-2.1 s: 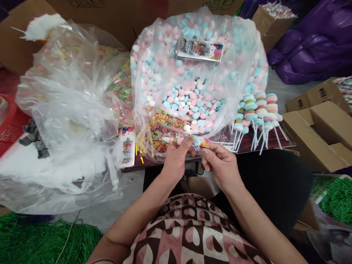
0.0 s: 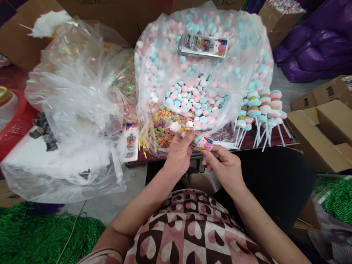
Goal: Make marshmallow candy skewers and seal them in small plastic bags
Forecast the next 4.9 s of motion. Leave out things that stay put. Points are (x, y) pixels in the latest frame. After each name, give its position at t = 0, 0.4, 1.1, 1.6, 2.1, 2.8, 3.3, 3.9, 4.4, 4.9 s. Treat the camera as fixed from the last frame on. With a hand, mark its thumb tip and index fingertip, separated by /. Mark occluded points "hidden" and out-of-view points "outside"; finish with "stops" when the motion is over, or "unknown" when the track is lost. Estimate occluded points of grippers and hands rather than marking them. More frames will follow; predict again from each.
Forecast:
marshmallow skewer in clear printed wrapper: (190, 135) (185, 129) (194, 130) (193, 128) (193, 126) (211, 141) (178, 146) (102, 137) stops
left hand: (198, 129)/(193, 130) (189, 119)/(185, 118) (210, 143)/(207, 145) (199, 126)/(206, 125) (210, 136)/(209, 143) (216, 162)/(205, 164) (181, 164)/(177, 173) (112, 139)/(120, 145) (113, 138)/(121, 143) (111, 139)/(120, 146)
right hand: (201, 150)/(201, 146) (211, 153)/(210, 147) (209, 150)/(202, 157) (206, 153)/(200, 158) (202, 153)/(199, 165) (200, 149)/(202, 136) (171, 152)/(176, 136) (156, 142)/(150, 137) (167, 129)/(163, 126) (142, 143)/(145, 140)

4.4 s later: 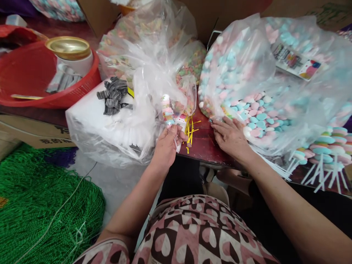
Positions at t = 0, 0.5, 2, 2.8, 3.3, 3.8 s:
marshmallow skewer in clear printed wrapper: (169, 115) (169, 116) (179, 118) (180, 120) (186, 121) (185, 123)
left hand: (177, 122)/(180, 129) (178, 122)/(181, 132) (190, 129)/(188, 135) (190, 131)/(189, 138) (194, 136)/(193, 141) (196, 136)/(194, 139)
right hand: (216, 130)/(210, 126) (189, 135)/(190, 133) (220, 133)/(214, 125) (196, 133)/(195, 133) (204, 128)/(199, 124) (206, 124)/(202, 128)

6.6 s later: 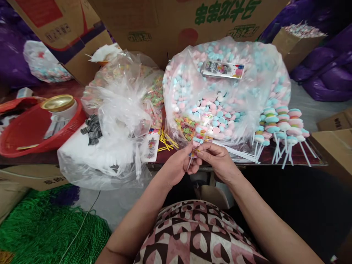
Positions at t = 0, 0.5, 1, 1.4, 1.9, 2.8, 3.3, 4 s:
marshmallow skewer in clear printed wrapper: (200, 135) (199, 137) (201, 141) (200, 140) (200, 140) (210, 138) (243, 168) (211, 138)
gold twist tie: (193, 155) (194, 150) hidden hidden hidden (204, 155) (215, 171) (208, 154)
right hand: (197, 152)/(197, 152) (201, 148)/(197, 149) (201, 151)/(195, 153) (205, 150)/(202, 147) (205, 151)/(201, 147) (208, 153)/(206, 155) (217, 179)/(206, 163) (212, 155)/(212, 158)

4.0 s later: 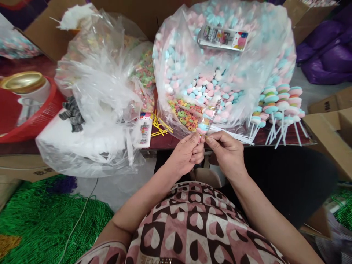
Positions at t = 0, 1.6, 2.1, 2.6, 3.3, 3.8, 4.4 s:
marshmallow skewer in clear printed wrapper: (207, 120) (208, 122) (209, 122) (213, 125) (216, 125) (217, 123) (211, 124)
gold twist tie: (203, 136) (205, 140) (202, 138) (206, 141) (210, 140) (209, 143) (206, 140)
right hand: (208, 137)/(207, 140) (213, 139)/(210, 133) (208, 142)/(204, 138) (210, 141)/(208, 143) (215, 139)/(214, 143) (213, 139)/(212, 142) (211, 142)/(208, 141)

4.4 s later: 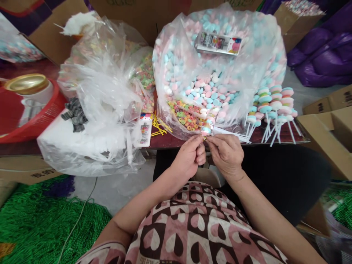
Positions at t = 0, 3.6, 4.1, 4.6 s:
marshmallow skewer in clear printed wrapper: (208, 122) outside hidden hidden
round gold lid: (26, 84) (26, 84) (22, 87) (4, 63)
left hand: (206, 135)/(202, 142) (7, 102)/(7, 92) (24, 92)/(34, 96) (12, 79)/(20, 79)

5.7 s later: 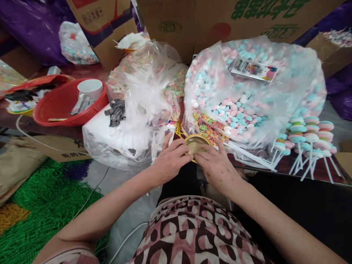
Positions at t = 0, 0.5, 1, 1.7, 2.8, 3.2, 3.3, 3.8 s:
round gold lid: (196, 146) (186, 143) (190, 140) (187, 146) (186, 142) (187, 142) (186, 142) (158, 130)
left hand: (185, 156)/(191, 158) (181, 150)/(183, 148) (188, 145)/(187, 145) (199, 144)/(202, 148) (187, 143)/(190, 143) (182, 154)/(183, 155) (183, 154)/(185, 153) (157, 144)/(162, 140)
right hand: (202, 159)/(193, 159) (193, 153)/(189, 153) (188, 154)/(189, 153) (193, 140)/(190, 140) (189, 154)/(186, 151) (197, 150)/(190, 151) (194, 152)/(189, 149) (190, 146)/(184, 137)

